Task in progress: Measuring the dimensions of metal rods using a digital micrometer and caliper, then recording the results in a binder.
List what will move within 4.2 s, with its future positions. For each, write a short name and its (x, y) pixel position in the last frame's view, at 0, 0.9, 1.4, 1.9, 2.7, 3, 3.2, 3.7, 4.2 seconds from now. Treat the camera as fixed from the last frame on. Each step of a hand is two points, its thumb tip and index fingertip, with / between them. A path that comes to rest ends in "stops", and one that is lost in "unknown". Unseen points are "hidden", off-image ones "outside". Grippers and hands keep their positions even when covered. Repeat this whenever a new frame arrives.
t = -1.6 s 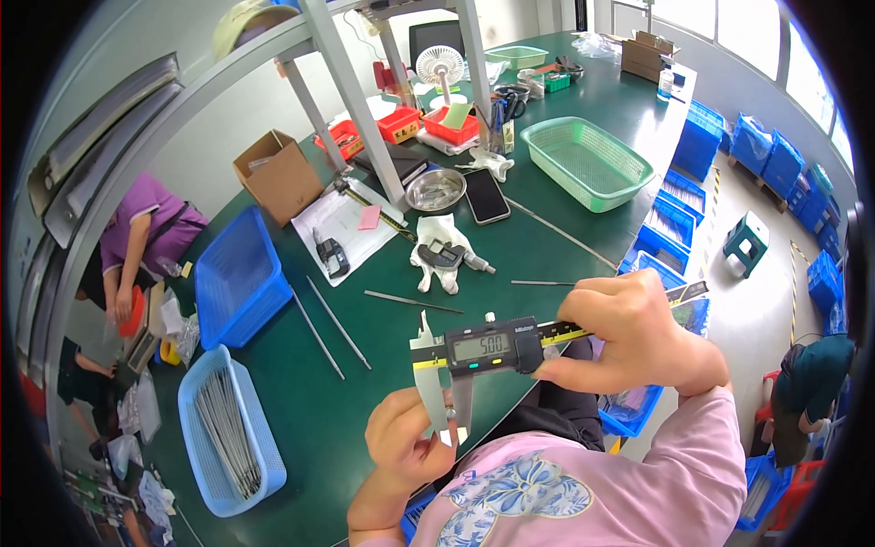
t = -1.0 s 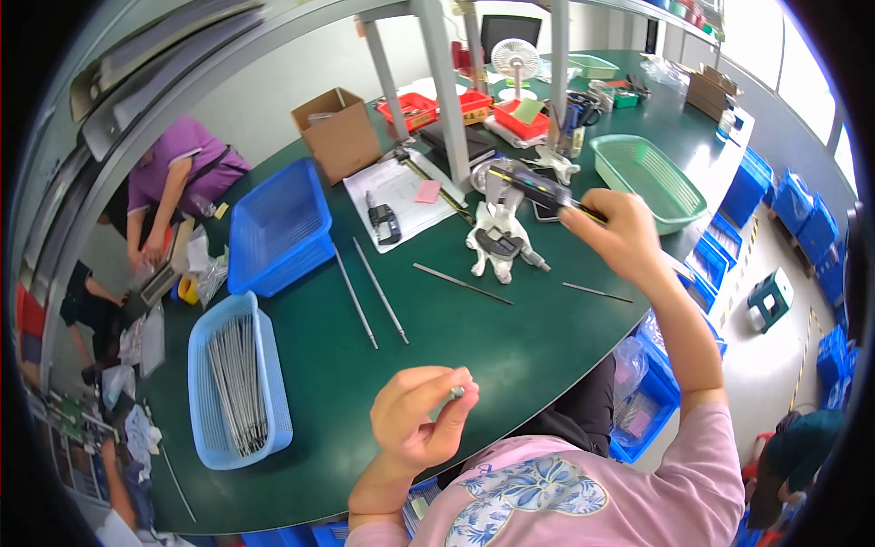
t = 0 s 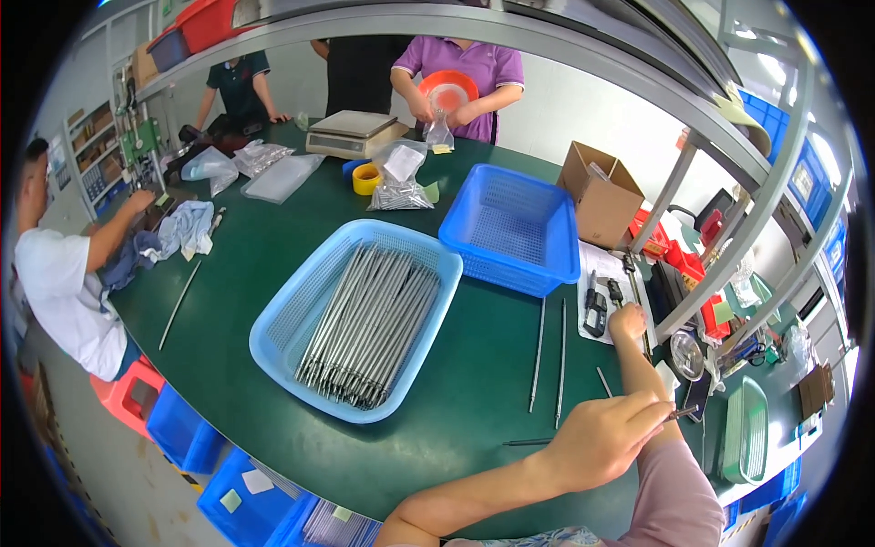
digital caliper: (617, 295) (627, 324) stops
metal rod: (673, 416) (622, 463) (583, 427) (563, 397) stops
left hand: (655, 428)/(669, 405) (607, 506)/(627, 500) (557, 446)/(563, 421) (345, 55)/(352, 78) (326, 2)/(323, 9) outside/(297, 13) outside outside outside
right hand: (622, 314)/(625, 312) (627, 519)/(619, 534) (570, 487)/(577, 496) (554, 465)/(562, 477) (556, 486)/(565, 495) (559, 488)/(567, 496) (561, 485)/(569, 494) (556, 485)/(564, 494) (546, 468)/(554, 477)

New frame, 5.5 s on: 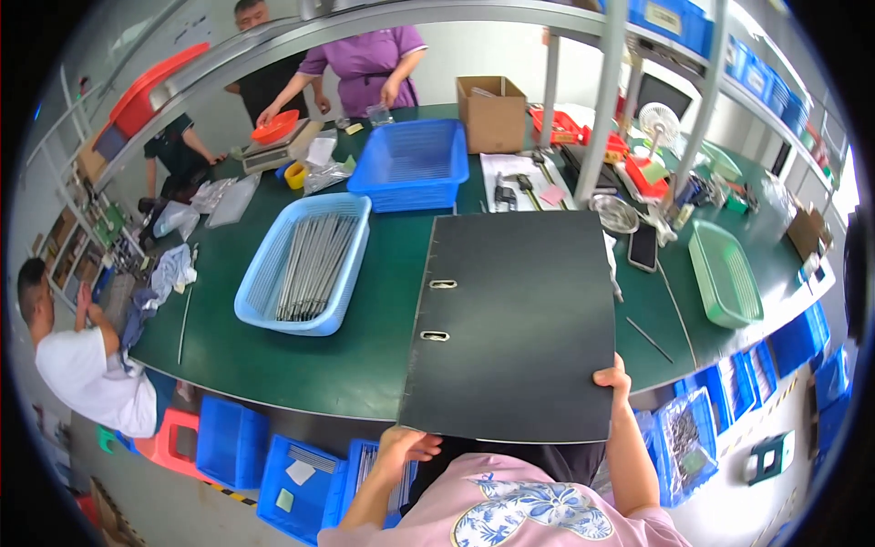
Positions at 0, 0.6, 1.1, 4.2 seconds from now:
black ring binder with sleeved pages: (513, 325) (507, 321) (407, 322) (422, 337)
left hand: (429, 429)/(432, 430) (480, 432)/(471, 370) (288, 380)/(293, 385) (425, 396)/(423, 377)
right hand: (602, 379)/(581, 343) (620, 345)/(592, 316) (563, 390)/(591, 349) (744, 381)/(759, 346)

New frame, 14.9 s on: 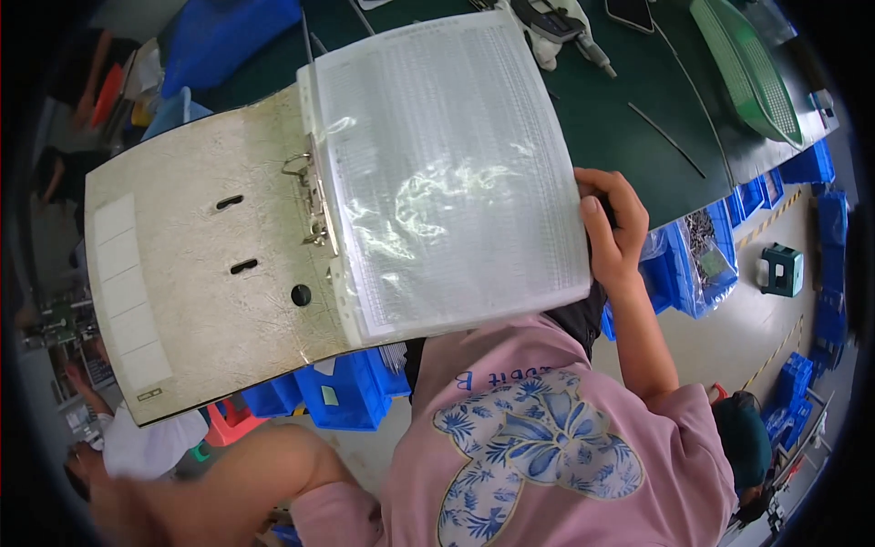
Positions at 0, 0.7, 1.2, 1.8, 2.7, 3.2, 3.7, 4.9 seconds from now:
black ring binder with sleeved pages: (328, 205) (325, 213) (325, 214) (329, 201) (332, 209) (332, 217) (337, 220) (345, 219)
right hand: (580, 202)/(579, 177) (572, 214)/(580, 183) (570, 214)/(579, 184) (565, 219)/(576, 189) (499, 57)/(513, 55) (510, 65)/(522, 69) (540, 130)/(557, 141) (576, 248)/(583, 231)

